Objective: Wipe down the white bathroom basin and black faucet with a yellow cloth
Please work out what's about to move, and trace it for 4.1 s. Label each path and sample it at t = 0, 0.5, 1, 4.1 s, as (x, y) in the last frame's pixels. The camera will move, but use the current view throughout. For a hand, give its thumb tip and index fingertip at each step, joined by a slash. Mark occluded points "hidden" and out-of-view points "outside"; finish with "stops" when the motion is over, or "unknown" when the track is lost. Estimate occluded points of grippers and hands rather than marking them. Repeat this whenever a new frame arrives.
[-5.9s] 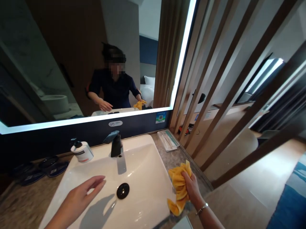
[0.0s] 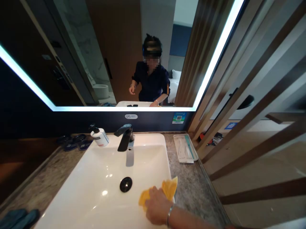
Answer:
yellow cloth: (160, 193) (147, 176) (139, 130) (130, 152)
right hand: (147, 206)/(149, 199) (148, 159)/(146, 160) (137, 127)/(134, 131) (134, 136)/(139, 132)

